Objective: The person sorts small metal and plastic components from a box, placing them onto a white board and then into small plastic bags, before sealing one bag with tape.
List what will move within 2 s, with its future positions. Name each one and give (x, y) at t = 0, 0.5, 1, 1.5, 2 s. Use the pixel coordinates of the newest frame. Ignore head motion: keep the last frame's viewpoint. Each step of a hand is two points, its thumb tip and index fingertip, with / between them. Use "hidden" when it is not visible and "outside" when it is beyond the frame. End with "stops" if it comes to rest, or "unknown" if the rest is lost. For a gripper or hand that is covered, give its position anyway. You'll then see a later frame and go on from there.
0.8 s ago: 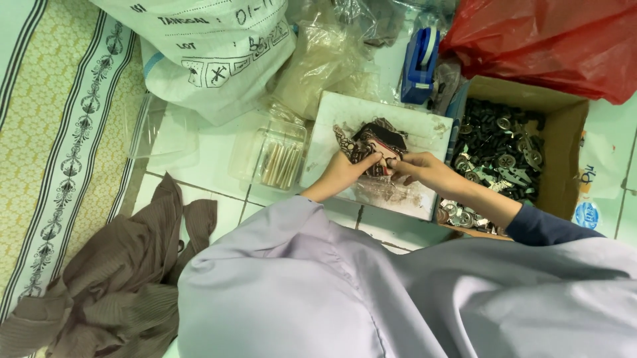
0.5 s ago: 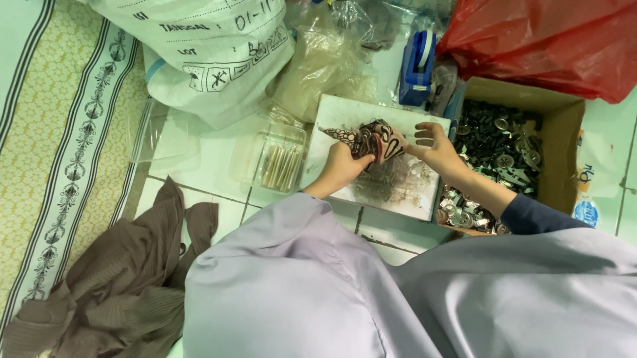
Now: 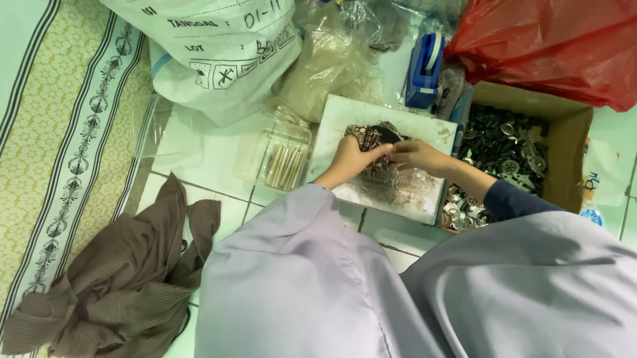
brown patterned cloth: (376, 144) (380, 116) (383, 64) (383, 91) (381, 92)
left hand: (391, 145)/(359, 157) (376, 114)/(362, 98) (380, 74)/(377, 63) (380, 102)/(384, 90) (408, 118)/(418, 91)
right hand: (387, 156)/(385, 156) (393, 95)/(388, 93) (397, 68)/(394, 64) (400, 105)/(396, 97) (415, 119)/(414, 102)

